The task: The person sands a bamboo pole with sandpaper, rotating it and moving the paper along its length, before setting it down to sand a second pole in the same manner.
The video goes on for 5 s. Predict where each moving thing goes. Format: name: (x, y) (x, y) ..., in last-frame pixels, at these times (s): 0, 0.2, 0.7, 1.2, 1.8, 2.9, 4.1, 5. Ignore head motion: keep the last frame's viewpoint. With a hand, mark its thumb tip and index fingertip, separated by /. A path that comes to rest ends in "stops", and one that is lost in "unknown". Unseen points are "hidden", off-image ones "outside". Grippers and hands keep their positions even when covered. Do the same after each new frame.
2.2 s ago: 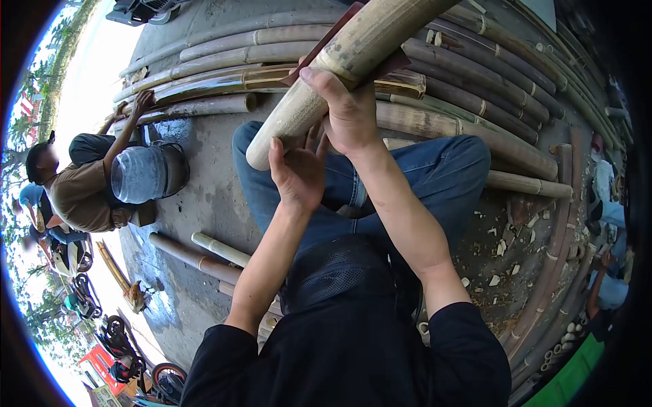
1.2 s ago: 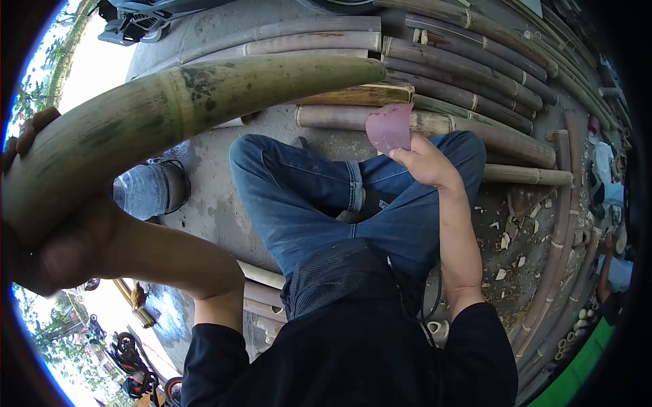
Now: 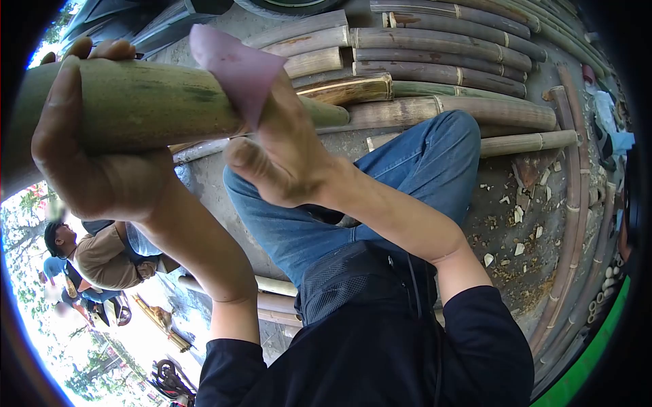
short greenish bamboo pole: (178, 104) (164, 94) (190, 105) (180, 100) (95, 128) (177, 138) (176, 158) (175, 157)
maroon sandpaper sheet: (242, 73) (217, 62) (232, 83) (326, 99) (151, 90) (240, 107) (343, 112) (338, 111)
left hand: (81, 109)/(73, 60) (74, 88)/(61, 55) (51, 114)/(63, 77) (58, 98)/(71, 75) (51, 127)/(62, 93) (66, 220)/(45, 114) (79, 233)/(56, 163) (78, 237)/(56, 166)
right hand: (227, 172)/(205, 64) (204, 173)/(194, 17) (241, 119)/(224, 76) (335, 104)/(319, 98) (148, 156)/(124, 96) (248, 130)/(221, 93) (344, 116)/(344, 124) (346, 110)/(345, 120)

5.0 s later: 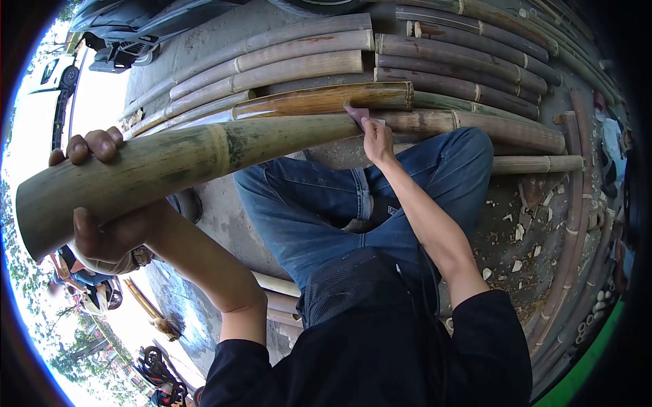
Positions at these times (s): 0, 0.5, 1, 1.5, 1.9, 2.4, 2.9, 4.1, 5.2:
short greenish bamboo pole: (199, 154) (203, 154) (202, 156) (206, 165) (212, 171) (199, 149) (203, 139) (156, 153) (201, 124)
maroon sandpaper sheet: (359, 116) (360, 114) (359, 112) (353, 110) (351, 113) (247, 102) (278, 98) (207, 113) (362, 114)
left hand: (84, 237)/(60, 153) (83, 237)/(58, 155) (88, 252)/(52, 154) (104, 278)/(49, 173) (118, 297)/(45, 186) (85, 245)/(54, 129) (70, 189)/(67, 130) (74, 188)/(67, 121) (66, 137)/(77, 107)
right hand: (367, 117)/(364, 126) (369, 111)/(369, 123) (370, 111)/(368, 121) (365, 106)/(366, 113) (366, 110)/(358, 120) (253, 136)/(237, 134) (297, 107)/(288, 120) (225, 151)/(198, 129) (365, 122)/(360, 118)

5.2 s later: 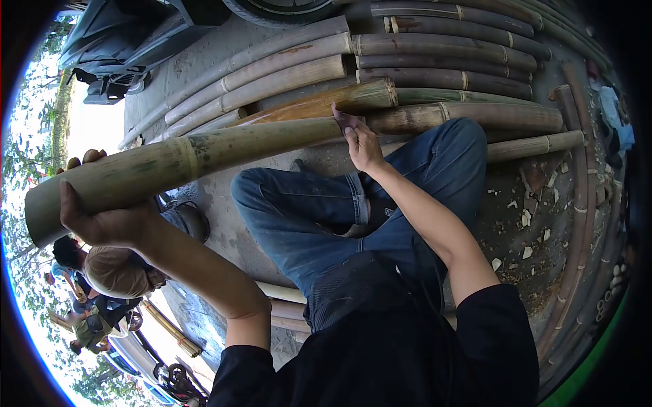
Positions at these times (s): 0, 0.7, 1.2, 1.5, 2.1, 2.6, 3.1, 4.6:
short greenish bamboo pole: (181, 160) (155, 177) (183, 168) (184, 166) (172, 170) (179, 165) (180, 165) (187, 168)
maroon sandpaper sheet: (345, 120) (186, 153) (311, 131) (347, 124) (236, 148) (277, 130) (344, 118) (339, 116)
left hand: (66, 190)/(72, 159) (67, 197)/(73, 162) (74, 211)/(76, 176) (77, 207)/(75, 172) (73, 207)/(68, 169) (74, 202)/(81, 168) (78, 201)/(81, 173) (80, 207)/(84, 181)
right hand: (350, 128)/(345, 124) (194, 183)/(176, 144) (313, 144)/(305, 132) (346, 133)/(342, 130) (245, 169)/(225, 154) (281, 145)/(269, 132) (346, 125)/(345, 127) (341, 124)/(338, 120)

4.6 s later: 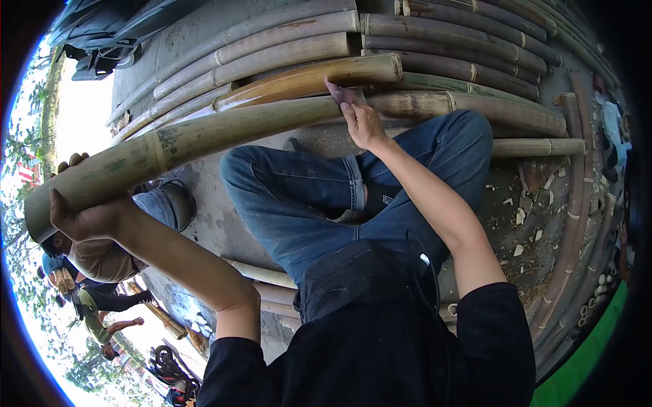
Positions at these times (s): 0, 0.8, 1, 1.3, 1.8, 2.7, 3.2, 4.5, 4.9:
short greenish bamboo pole: (173, 146) (159, 151) (113, 182) (167, 153) (173, 153) (175, 145) (173, 153) (173, 149) (174, 141)
maroon sandpaper sheet: (342, 96) (265, 111) (134, 146) (210, 118) (341, 90) (248, 108) (256, 111) (347, 84) (338, 102)
left hand: (55, 195)/(61, 164) (50, 198)/(60, 160) (49, 197)/(58, 162) (59, 200)/(67, 169) (65, 200)/(70, 176) (54, 195)/(60, 166) (65, 198)/(74, 174) (60, 233)/(46, 188) (50, 194)/(61, 170)
right hand: (344, 103)/(340, 100) (268, 129)/(252, 113) (141, 182)/(130, 143) (217, 144)/(207, 123) (343, 97)/(341, 99) (251, 129)/(234, 122) (255, 140)/(243, 119) (351, 93)/(357, 104) (329, 102)/(339, 94)

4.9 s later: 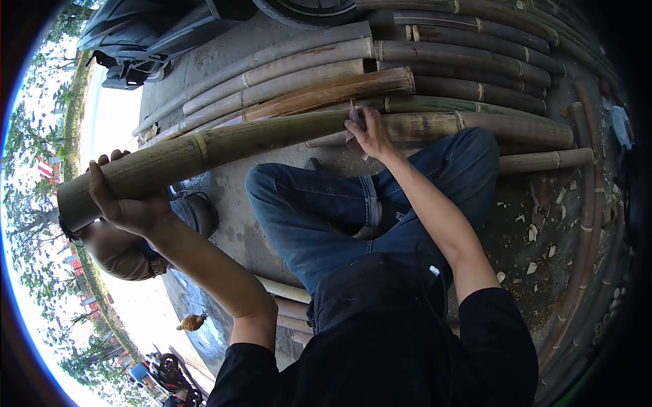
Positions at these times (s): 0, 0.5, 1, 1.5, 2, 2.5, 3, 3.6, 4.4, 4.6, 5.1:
short greenish bamboo pole: (209, 148) (208, 153) (208, 151) (241, 141) (209, 153) (204, 140) (216, 138) (230, 137) (205, 154) (209, 163) (211, 171)
maroon sandpaper sheet: (354, 124) (358, 111) (325, 110) (194, 124) (341, 106) (321, 115) (335, 117) (348, 119) (312, 120) (340, 118) (292, 128)
left hand: (90, 173)/(103, 157) (93, 181)/(104, 164) (91, 176)/(102, 159) (87, 178)/(98, 158) (96, 184)/(107, 169) (91, 156)/(98, 148) unknown
right hand: (346, 124)/(355, 117) (350, 128)/(352, 115) (319, 122)/(310, 100) (165, 188)/(146, 145) (339, 114)/(332, 103) (314, 127)/(306, 107) unknown

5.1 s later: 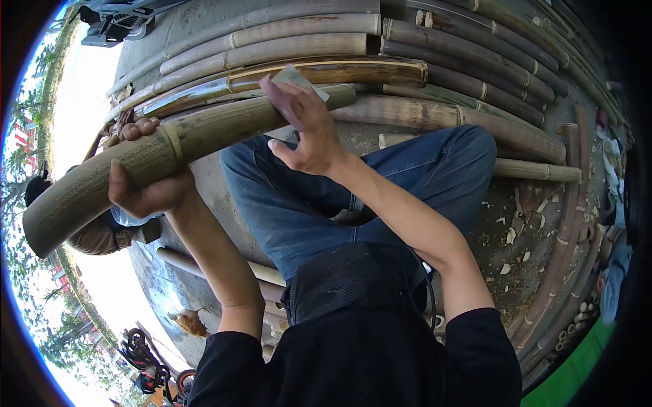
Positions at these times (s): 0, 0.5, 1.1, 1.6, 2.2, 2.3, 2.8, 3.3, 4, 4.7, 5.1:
short greenish bamboo pole: (185, 138) (152, 161) (190, 128) (181, 129) (181, 140) (180, 140) (182, 130) (184, 137) (186, 137) stops
maroon sandpaper sheet: (288, 94) (203, 120) (350, 91) (250, 94) (270, 100) (292, 95) (344, 86) (346, 96) (322, 88) (276, 98) (366, 93)
left hand: (113, 177)/(116, 133) (107, 182)/(117, 128) (110, 179)/(117, 120) (115, 168)/(122, 104) (111, 170)/(127, 128) (111, 167)/(129, 131) (112, 147)/(121, 126) (109, 147)/(119, 125) (118, 188)/(104, 130) (113, 202)/(106, 146) (112, 198)/(108, 143)
right hand: (277, 143)/(272, 86) (218, 186)/(170, 129) (349, 117)/(343, 78) (258, 162)/(224, 88) (278, 148)/(243, 102) (297, 137)/(271, 93) (333, 109)/(340, 74) (341, 121)/(342, 91) (304, 124)/(306, 79) (273, 147)/(246, 105) (358, 118)/(352, 80)

